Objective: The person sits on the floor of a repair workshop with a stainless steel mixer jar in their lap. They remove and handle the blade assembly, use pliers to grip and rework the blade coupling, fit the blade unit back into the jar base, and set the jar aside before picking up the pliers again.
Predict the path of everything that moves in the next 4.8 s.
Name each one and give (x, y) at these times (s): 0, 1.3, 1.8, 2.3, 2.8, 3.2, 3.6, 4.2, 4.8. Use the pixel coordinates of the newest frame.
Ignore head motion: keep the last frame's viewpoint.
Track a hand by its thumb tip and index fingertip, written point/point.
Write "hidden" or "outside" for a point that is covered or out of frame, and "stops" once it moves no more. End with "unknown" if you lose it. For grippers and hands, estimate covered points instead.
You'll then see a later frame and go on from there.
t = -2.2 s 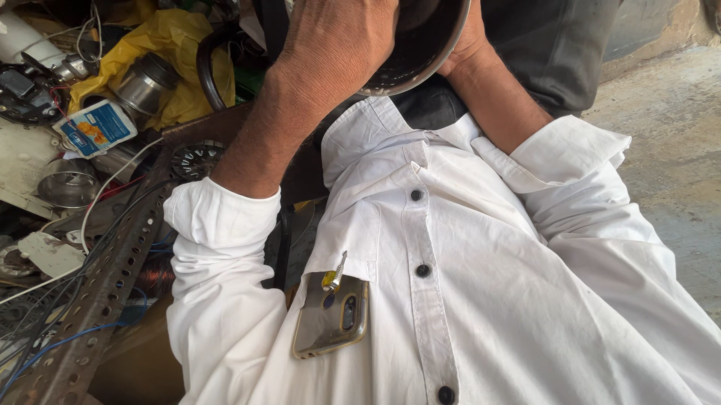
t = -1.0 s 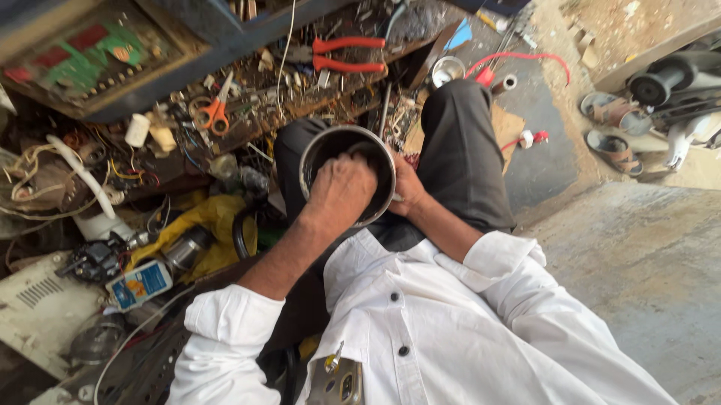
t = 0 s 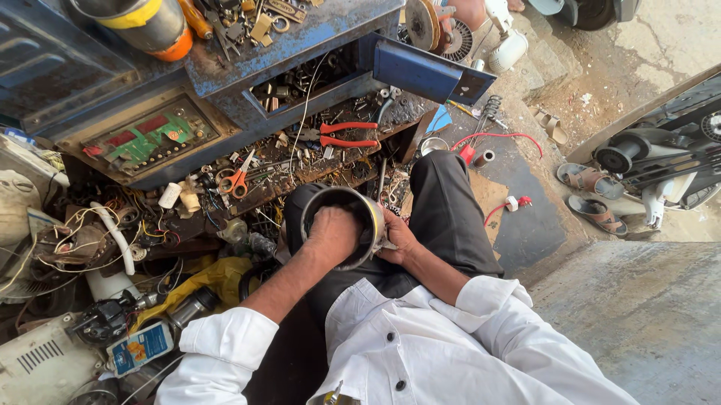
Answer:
steel mixer jar with yellow band: (342, 228) (340, 242) (340, 245) (338, 249) (338, 248) (340, 249) (340, 242) stops
left hand: (349, 230)/(348, 231) (340, 250)/(342, 231) (348, 255)/(349, 234) (362, 253)/(366, 229) (369, 246)/(371, 237) (356, 256)/(362, 235) (353, 253)/(359, 230) (346, 245)/(349, 226) (354, 244)/(353, 226)
right hand: (378, 204)/(362, 211) (378, 228)/(370, 225) (377, 229)/(375, 228) (378, 231)/(374, 229) (377, 231)/(374, 229) (378, 230)/(376, 228) (377, 227)/(373, 225) stops

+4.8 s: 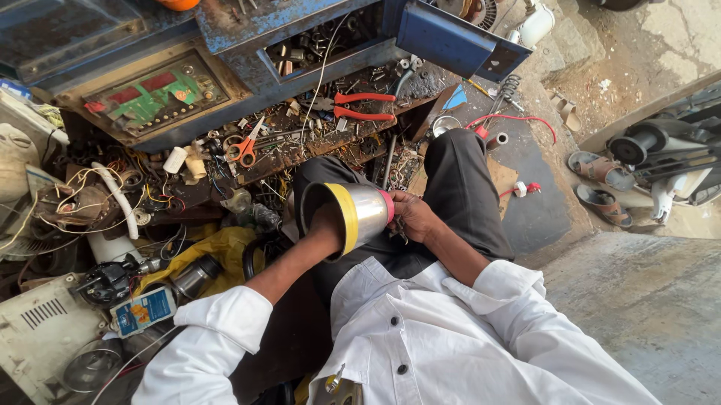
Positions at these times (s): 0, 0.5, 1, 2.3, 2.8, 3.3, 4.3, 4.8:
steel mixer jar with yellow band: (347, 217) (344, 219) (348, 223) (352, 218) (353, 221) (355, 218) (286, 291) (283, 321)
metal mixer blade: (398, 228) (396, 230) (400, 233) (404, 235) (406, 235) (407, 233) (342, 266) (331, 291)
left hand: (359, 220)/(360, 202) (349, 231)/(351, 215) (350, 230)/(358, 213) (354, 225)/(347, 213) (363, 223)/(357, 210) (340, 220)/(335, 209) unknown
right hand: (384, 203)/(381, 200) (382, 205)/(379, 203) (384, 207)/(377, 203) (391, 206)/(387, 204) (392, 208)/(387, 203) (394, 210)/(389, 203) (321, 235)/(311, 249) (302, 289)/(302, 286)

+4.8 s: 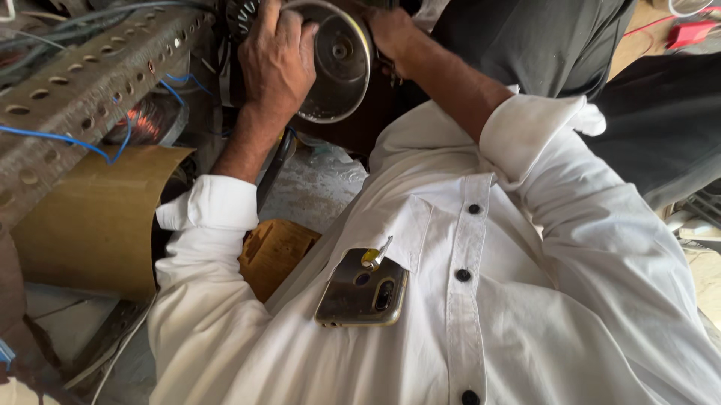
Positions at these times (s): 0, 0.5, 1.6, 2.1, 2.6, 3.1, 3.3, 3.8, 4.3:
steel mixer jar with yellow band: (327, 63) (341, 68) (356, 65) stops
metal mixer blade: (390, 70) hidden hidden (542, 60) (586, 93) (584, 91) (583, 91) (588, 93) (578, 88)
small black cap nut: hidden hidden (389, 1) (528, 55) (595, 105) (588, 98) (589, 97) (596, 98) (593, 93)
left hand: (316, 24)/(298, 27) (337, 37)/(315, 34) (390, 6)/outside (519, 63)/(531, 28) (579, 112)/(601, 100) (566, 105)/(596, 100) (561, 112)/(596, 103) (566, 114)/(611, 102) (562, 111)/(606, 99)
right hand: (363, 38)/(363, 34) outside outside (555, 81)/(571, 14) (569, 119)/(591, 77) (565, 112)/(595, 69) (565, 114)/(597, 65) (569, 115)/(608, 65) (550, 104)/(596, 53)

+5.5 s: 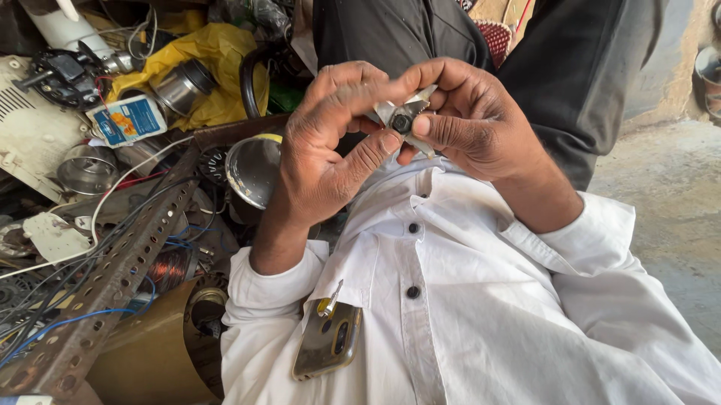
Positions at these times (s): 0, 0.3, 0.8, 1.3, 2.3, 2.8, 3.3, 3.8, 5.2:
metal mixer blade: (403, 118) (407, 120) (415, 113) (413, 123) (406, 112) (420, 104) (417, 104) (420, 101) (424, 96)
small black cap nut: (401, 123) (402, 130) (405, 119) (410, 134) (404, 122) (416, 115) (413, 114) (411, 107) hidden
left hand: (393, 141)/(386, 97) (400, 145)/(401, 115) (404, 131)/(398, 109) (404, 163)/(361, 82) (404, 148)/(372, 76) (416, 128)/(412, 104) (407, 126)/(405, 111) (412, 126)/(408, 109) (401, 110)/(392, 88)
right hand: (422, 120)/(400, 86) (421, 138)/(408, 96) (420, 137)/(422, 90) (431, 140)/(431, 101) (419, 122)/(418, 79) (431, 122)/(432, 87) (427, 122)/(430, 81) (429, 121)/(438, 82) (441, 104)/(442, 77)

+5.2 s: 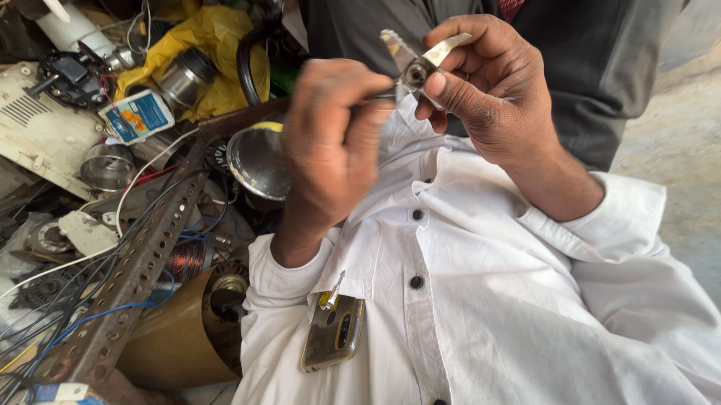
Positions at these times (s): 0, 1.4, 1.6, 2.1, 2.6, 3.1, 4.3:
metal mixer blade: (417, 72) (333, 1) (348, 4) (349, 15) (353, 27) (379, 20) outside
left hand: (386, 93)/(373, 69) outside/(323, 10) (320, 1)/(341, 15) (335, 16)/(343, 33) (342, 24)/(335, 41) (366, 12)/(370, 26) outside
right hand: (435, 80)/(437, 48) outside outside outside (535, 3)/outside (565, 23)/outside outside

